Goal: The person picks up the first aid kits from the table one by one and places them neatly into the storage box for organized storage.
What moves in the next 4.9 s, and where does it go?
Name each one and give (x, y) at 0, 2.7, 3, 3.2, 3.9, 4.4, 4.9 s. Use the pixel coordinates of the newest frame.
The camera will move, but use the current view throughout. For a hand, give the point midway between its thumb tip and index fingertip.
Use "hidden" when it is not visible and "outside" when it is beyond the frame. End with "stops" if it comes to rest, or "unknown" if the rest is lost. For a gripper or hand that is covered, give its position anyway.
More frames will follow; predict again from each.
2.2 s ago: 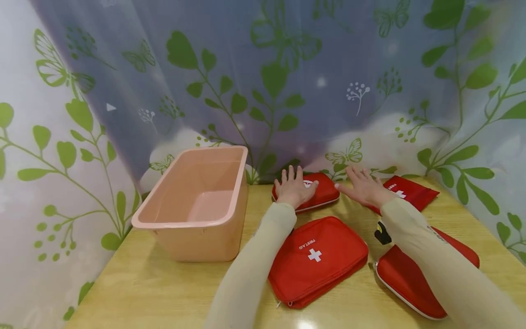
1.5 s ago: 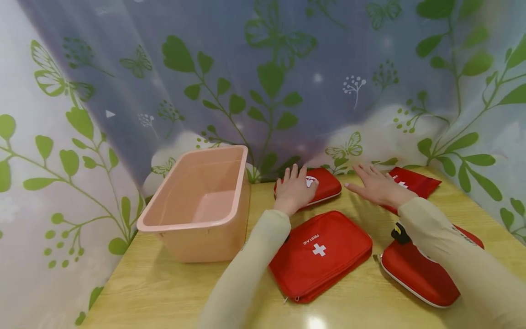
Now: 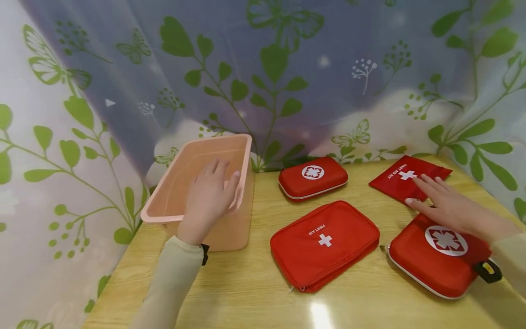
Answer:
large red hard-shell first aid case: (440, 252) (437, 248) (436, 245) (436, 242) (433, 239) stops
left hand: (236, 167) (161, 196) stops
right hand: (402, 189) (427, 245) unknown

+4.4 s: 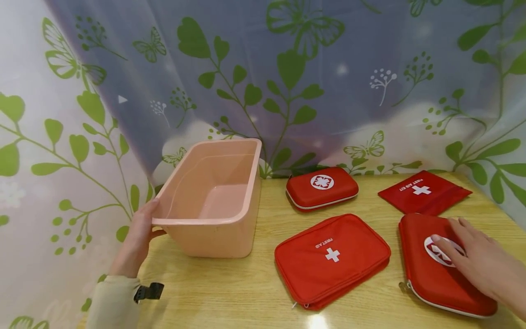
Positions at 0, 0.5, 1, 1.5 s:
right hand: (433, 228) (443, 243) unknown

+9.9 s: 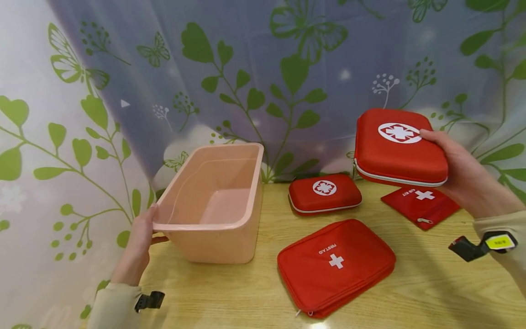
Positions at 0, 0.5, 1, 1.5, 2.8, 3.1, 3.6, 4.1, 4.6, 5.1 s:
large red hard-shell first aid case: (400, 145) (386, 146) (370, 149) (356, 150) (305, 153) (293, 155) (282, 157) (269, 155) (255, 156) (246, 158)
right hand: (410, 134) (396, 135) (381, 138) (366, 137) (319, 141) (310, 143) (298, 144) (287, 141) (274, 142) (265, 144)

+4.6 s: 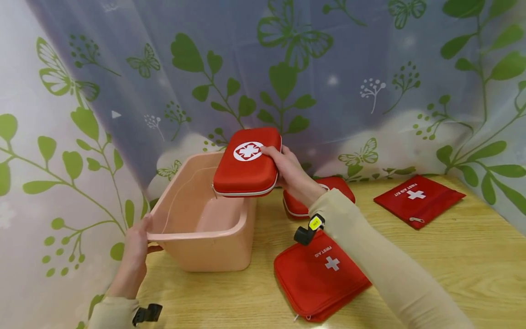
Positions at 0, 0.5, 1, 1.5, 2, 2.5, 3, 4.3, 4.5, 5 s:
large red hard-shell first aid case: (247, 162) (239, 164) (223, 171) (213, 183) (206, 196) (207, 201) (218, 212) stops
right hand: (265, 147) (257, 149) (240, 153) (224, 160) (211, 174) (213, 182) (208, 186) (252, 179) (262, 179) (286, 177)

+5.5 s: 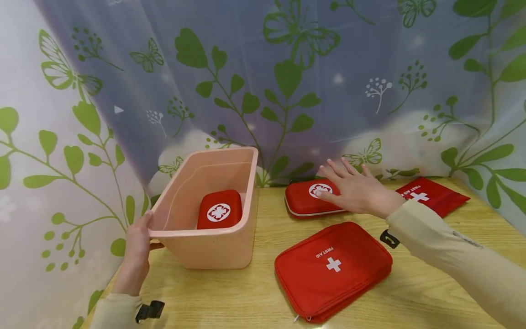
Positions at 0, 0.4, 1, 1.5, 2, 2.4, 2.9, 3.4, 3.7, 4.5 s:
small flat red first aid pouch: (424, 198) (424, 198) (424, 198) (424, 198) (424, 198) (422, 200) (420, 202) (416, 203) stops
right hand: (316, 180) (334, 182) (364, 184) (384, 190) (392, 205) (393, 210) (399, 218) (407, 225) (414, 228) (419, 206)

